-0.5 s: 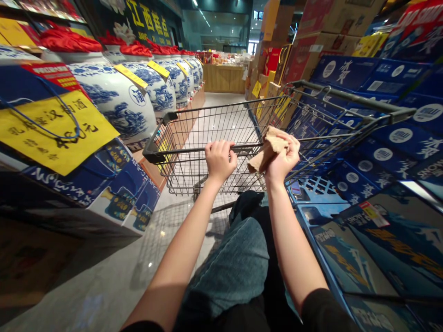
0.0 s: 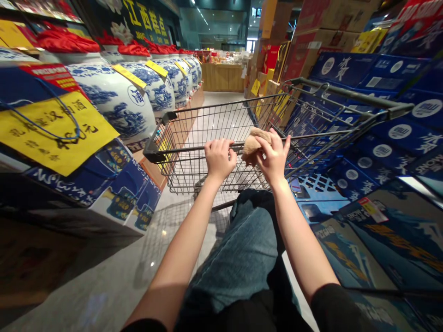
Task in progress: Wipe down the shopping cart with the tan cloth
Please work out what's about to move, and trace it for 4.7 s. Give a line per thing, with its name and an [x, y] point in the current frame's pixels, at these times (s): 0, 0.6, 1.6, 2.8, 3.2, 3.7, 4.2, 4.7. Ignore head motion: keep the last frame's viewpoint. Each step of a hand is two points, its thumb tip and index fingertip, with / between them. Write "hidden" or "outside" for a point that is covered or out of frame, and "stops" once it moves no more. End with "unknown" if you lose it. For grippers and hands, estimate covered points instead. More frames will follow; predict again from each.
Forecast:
tan cloth: [255, 145] [252, 150] [280, 138] [248, 143] [251, 143] [264, 140] [272, 142] [268, 143]
right hand: [258, 152]/[254, 140] [254, 146]/[249, 139] [277, 152]/[277, 136] [254, 158]/[246, 142] [257, 156]/[251, 140] [263, 155]/[260, 137] [269, 154]/[272, 135] [267, 154]/[269, 134]

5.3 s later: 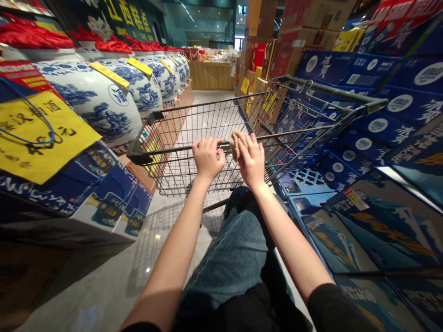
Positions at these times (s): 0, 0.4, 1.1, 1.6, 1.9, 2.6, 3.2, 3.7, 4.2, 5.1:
tan cloth: [237, 144] [240, 142] [251, 140] [228, 143] [223, 149] [212, 148] [172, 153] [163, 155] [173, 155] [176, 158]
left hand: [220, 150]/[223, 144] [220, 150]/[223, 143] [221, 149]/[223, 143] [231, 157]/[231, 137] [231, 152]/[224, 139] [200, 142]/[207, 132] [168, 146]/[169, 149] [159, 151]/[161, 150] [165, 150]/[166, 150] [175, 155]/[172, 146]
right hand: [243, 154]/[236, 140] [246, 155]/[240, 138] [250, 153]/[252, 132] [230, 155]/[240, 132] [221, 153]/[219, 126] [248, 149]/[244, 135] stops

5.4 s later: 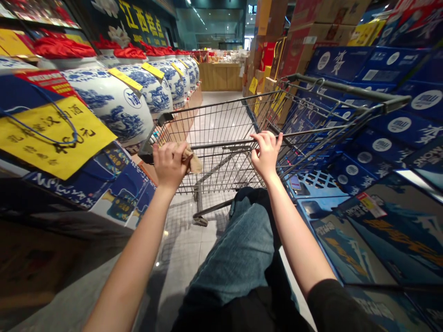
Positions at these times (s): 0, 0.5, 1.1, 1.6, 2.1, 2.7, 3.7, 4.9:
tan cloth: [188, 159] [187, 158] [188, 155] [205, 150] [225, 147] [223, 147] [243, 146] [221, 152]
left hand: [189, 156]/[187, 145] [186, 158]/[188, 146] [184, 157]/[188, 144] [202, 149]/[203, 140] [219, 147]/[221, 139] [219, 146]/[219, 140] [242, 137]/[237, 138] [214, 150]/[219, 145]

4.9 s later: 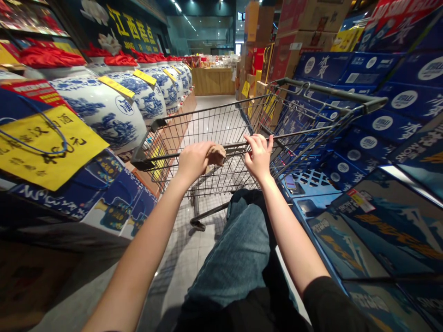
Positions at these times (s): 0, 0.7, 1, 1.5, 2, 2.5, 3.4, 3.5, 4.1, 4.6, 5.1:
tan cloth: [215, 156] [185, 160] [177, 162] [174, 162] [183, 160] [197, 155] [230, 150] [232, 150] [240, 149] [240, 150] [219, 160]
left hand: [208, 154]/[212, 149] [180, 155]/[182, 150] [168, 164]/[176, 154] [166, 165]/[172, 156] [176, 157]/[177, 154] [189, 152]/[189, 151] [222, 141]/[216, 148] [224, 140]/[217, 148] [239, 141]/[231, 145] [234, 150]/[235, 128] [221, 144]/[220, 131]
right hand: [248, 154]/[242, 137] [248, 154]/[242, 137] [248, 154]/[241, 137] [248, 153]/[242, 138] [248, 153]/[242, 138] [248, 153]/[242, 139] [247, 153]/[242, 138] [247, 153]/[242, 139] [247, 153]/[247, 131] [246, 151]/[245, 132] [220, 155]/[224, 142]

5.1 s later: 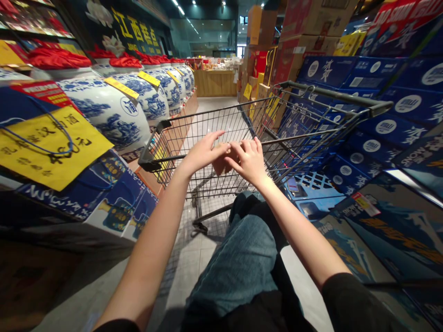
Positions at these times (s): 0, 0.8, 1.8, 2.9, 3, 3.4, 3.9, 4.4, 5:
tan cloth: [224, 161] [253, 150] [290, 140] [309, 137] [311, 136] [294, 142] [294, 147] stops
left hand: [228, 146]/[226, 132] [213, 148]/[213, 156] [209, 147]/[209, 155] [207, 145]/[205, 153] [207, 145]/[205, 154] [208, 145]/[206, 154] [209, 145]/[208, 154] stops
right hand: [226, 157]/[230, 143] [256, 146]/[250, 140] [294, 142]/[292, 135] [317, 136]/[305, 135] [322, 135]/[308, 137] [295, 131]/[294, 135] unknown

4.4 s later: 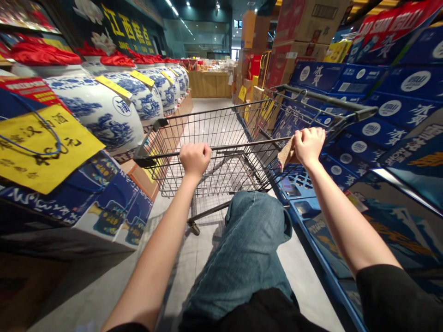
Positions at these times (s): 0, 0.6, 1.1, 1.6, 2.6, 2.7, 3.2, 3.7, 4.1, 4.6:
tan cloth: [288, 152] [286, 151] [256, 155] [267, 154] [280, 152] [264, 155] [286, 152] [286, 149] [306, 148] [291, 147]
left hand: [206, 146]/[205, 154] [208, 146]/[208, 156] [207, 148]/[206, 156] [209, 147]/[208, 156] [209, 147]/[209, 156] [209, 147]/[208, 156] [208, 148]/[207, 156] [208, 147]/[207, 157] [208, 148]/[207, 156] [197, 139]/[195, 147]
right hand: [296, 131]/[294, 138] [295, 132]/[290, 140] [261, 147]/[260, 141] [273, 145]/[271, 133] [286, 141]/[282, 137] [267, 146]/[264, 140] [294, 142]/[289, 135] [292, 143]/[291, 129] [312, 139]/[307, 129] [302, 138]/[296, 129]

